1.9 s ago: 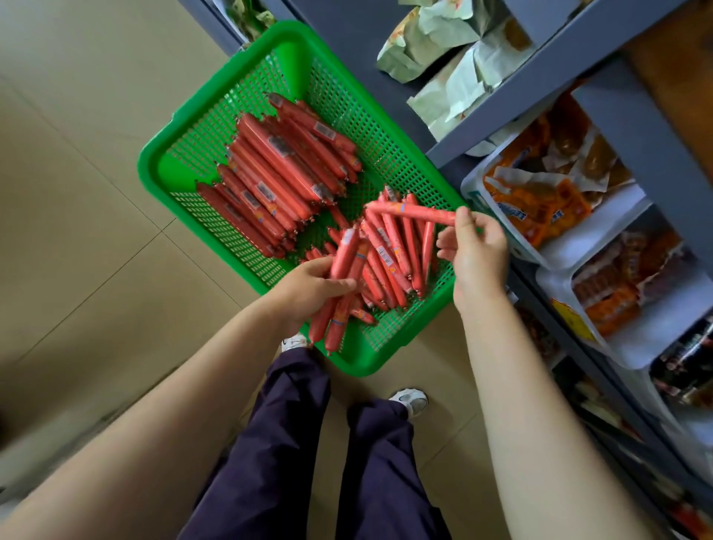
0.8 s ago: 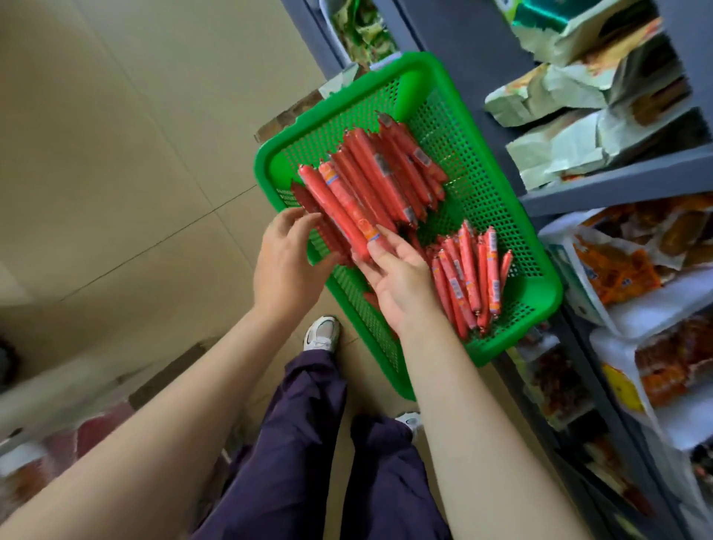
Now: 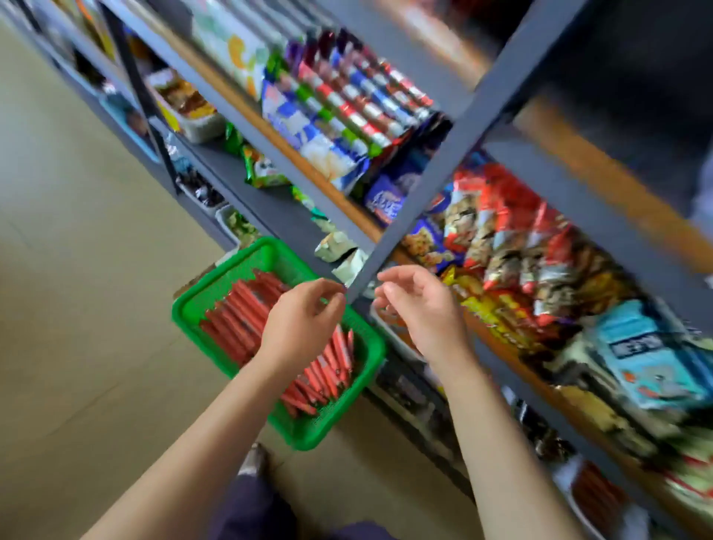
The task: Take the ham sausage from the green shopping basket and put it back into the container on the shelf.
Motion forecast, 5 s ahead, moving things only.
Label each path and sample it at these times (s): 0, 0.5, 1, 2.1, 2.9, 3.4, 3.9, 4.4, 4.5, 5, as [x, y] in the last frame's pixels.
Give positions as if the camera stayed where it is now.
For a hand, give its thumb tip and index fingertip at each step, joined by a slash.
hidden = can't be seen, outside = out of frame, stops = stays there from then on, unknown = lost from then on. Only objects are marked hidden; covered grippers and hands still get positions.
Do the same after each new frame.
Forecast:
pair of thin red ham sausages: hidden hidden hidden outside [364, 370] [309, 330] [320, 344] [324, 354] stops
left hand: [339, 296]/[344, 294] outside outside outside [293, 373]/[288, 362] [258, 385]/[231, 345] [270, 400]/[236, 357] [276, 402]/[243, 360] [275, 397]/[247, 362] [296, 354]/[297, 357]
right hand: [385, 289]/[378, 283] outside outside outside [354, 365]/[358, 371] [298, 328]/[298, 330] [314, 355]/[317, 345] [324, 372]/[326, 373] [319, 372]/[319, 374] [347, 357]/[355, 345]

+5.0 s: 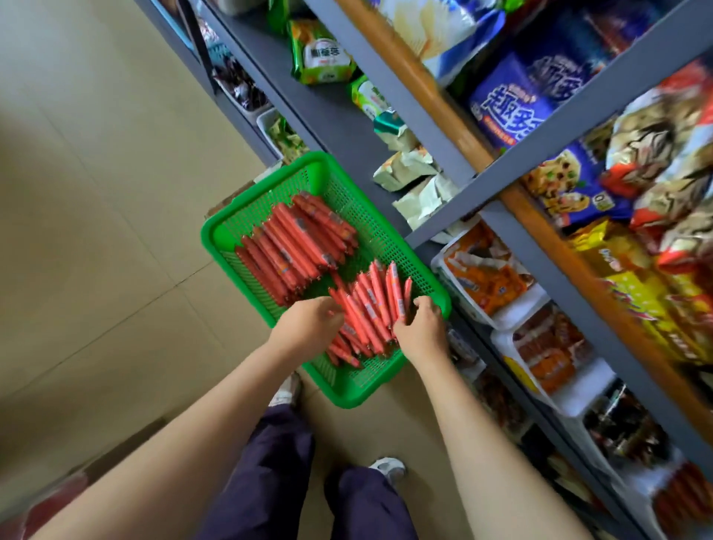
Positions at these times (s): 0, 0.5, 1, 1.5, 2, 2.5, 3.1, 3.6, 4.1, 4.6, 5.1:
bunch of thin red ham sausages: hidden [385, 290] [388, 287] [357, 318] [425, 253] hidden hidden hidden hidden hidden hidden
left hand: [341, 313]/[341, 315] [348, 324]/[349, 327] [333, 323]/[343, 325] [368, 299]/[369, 302] [436, 213]/[431, 210] unknown
right hand: [401, 321]/[412, 307] [375, 320]/[402, 292] [385, 313]/[401, 294] [347, 336]/[350, 298] [519, 268]/[488, 282] unknown

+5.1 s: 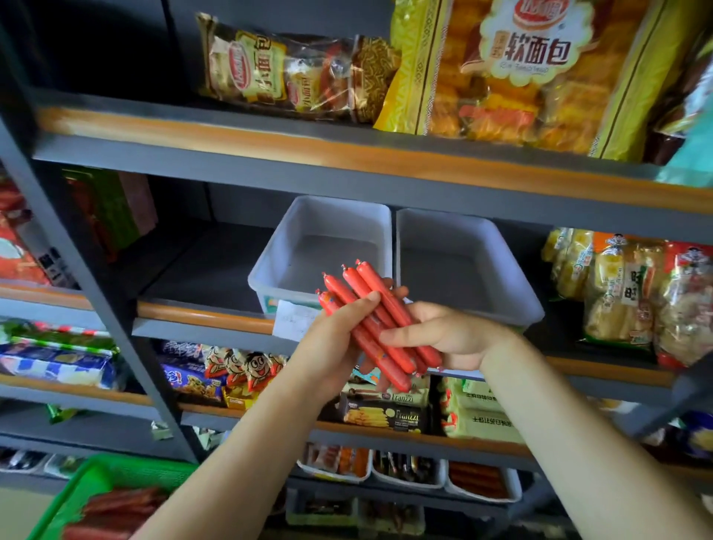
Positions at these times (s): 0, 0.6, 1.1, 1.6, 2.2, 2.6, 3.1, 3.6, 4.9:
bunch of thin red ham sausages: [377, 325] [308, 249] [327, 277] [329, 291] stops
bunch of thin red ham sausages: hidden hidden hidden hidden [178, 511] [188, 512] [188, 522] [175, 503] [191, 313]
left hand: [379, 296]/[402, 295] [242, 291]/[245, 271] [262, 311]/[249, 270] [241, 307]/[237, 269] outside outside outside outside [199, 276]/[189, 280]
right hand: [379, 342]/[358, 340] [312, 271]/[311, 262] [327, 281]/[337, 270] [258, 249]/[255, 251] outside/[196, 534] outside/[211, 503] outside/[207, 516] [173, 528]/[180, 513] [246, 299]/[233, 306]

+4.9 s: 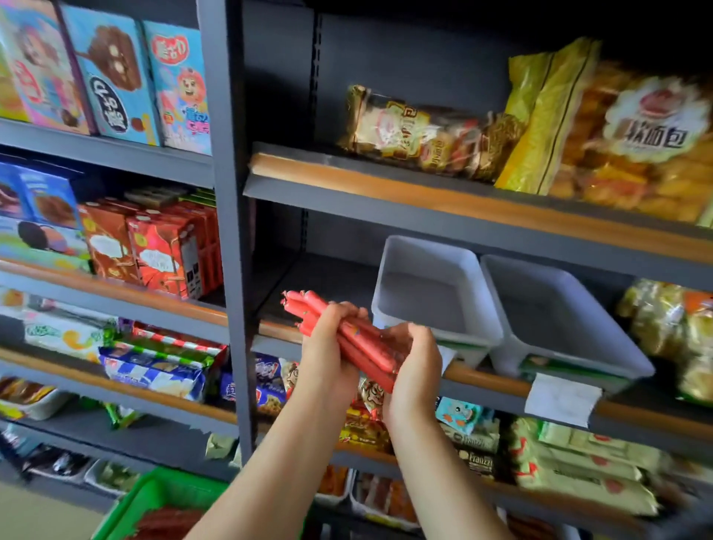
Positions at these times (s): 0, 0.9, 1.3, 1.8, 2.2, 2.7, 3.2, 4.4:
bunch of thin red ham sausages: [343, 337] [369, 338] [374, 347] [415, 336] [450, 296] [434, 299] [423, 305] hidden
left hand: [358, 304]/[353, 307] [417, 332]/[409, 326] [405, 325]/[417, 327] [429, 319]/[449, 329] [407, 309]/[392, 298] [401, 314]/[390, 289] [398, 314]/[394, 292] outside
right hand: [401, 329]/[383, 335] [429, 332]/[423, 320] [380, 369]/[387, 353] [406, 367]/[401, 346] [444, 325]/[446, 308] [438, 322]/[443, 304] [433, 310]/[428, 289] outside

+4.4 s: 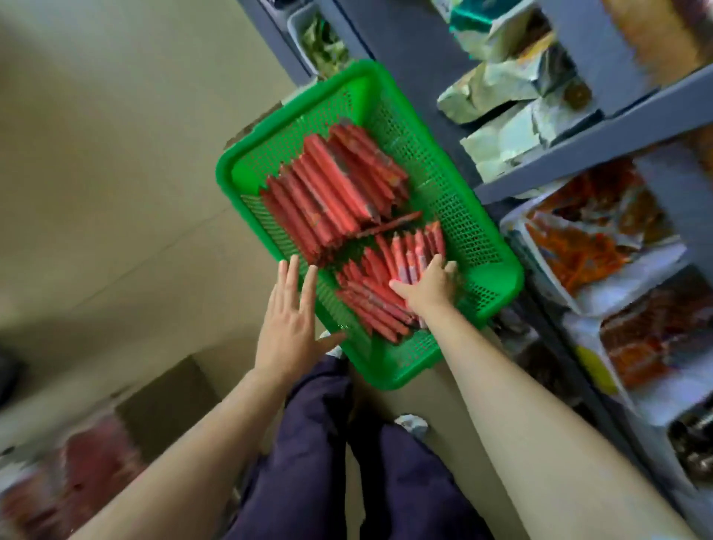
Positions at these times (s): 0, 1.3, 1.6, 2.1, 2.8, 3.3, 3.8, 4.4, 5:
bunch of thin red ham sausages: [414, 265] [443, 293] hidden hidden hidden hidden hidden hidden hidden
left hand: [348, 335]/[308, 270] [396, 299]/[379, 279] unknown
right hand: [392, 284]/[436, 264] [405, 313]/[421, 275] unknown

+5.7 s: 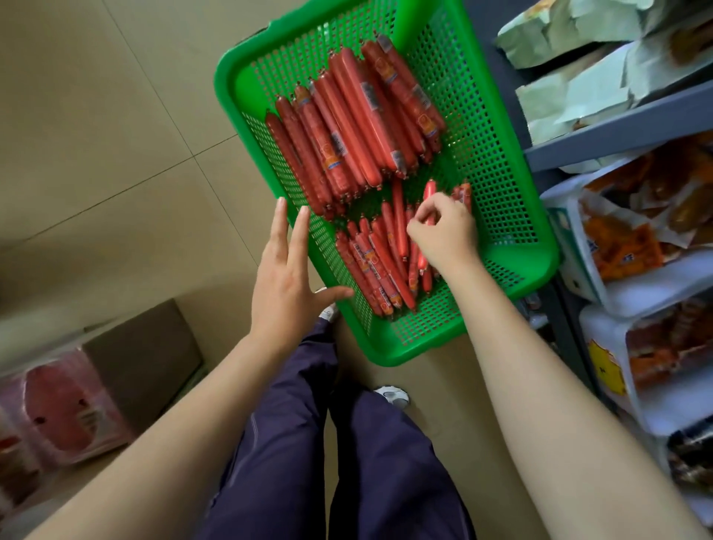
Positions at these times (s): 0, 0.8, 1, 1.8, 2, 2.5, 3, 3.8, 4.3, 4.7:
thin red ham sausage: [426, 223] [440, 225] hidden hidden hidden hidden hidden hidden hidden hidden
bunch of thin red ham sausages: [451, 228] [451, 228] [447, 225] [428, 232] [425, 230] [453, 228] hidden hidden hidden hidden
left hand: [354, 289]/[299, 212] [348, 286]/[292, 228] [349, 286]/[294, 226] [349, 286]/[296, 227] [348, 287]/[295, 227] [344, 269]/[302, 227] unknown
right hand: [413, 223]/[415, 222] [415, 270]/[435, 268] [419, 242]/[471, 226] [398, 242]/[438, 229] [401, 244]/[436, 229] [428, 236]/[452, 224] unknown

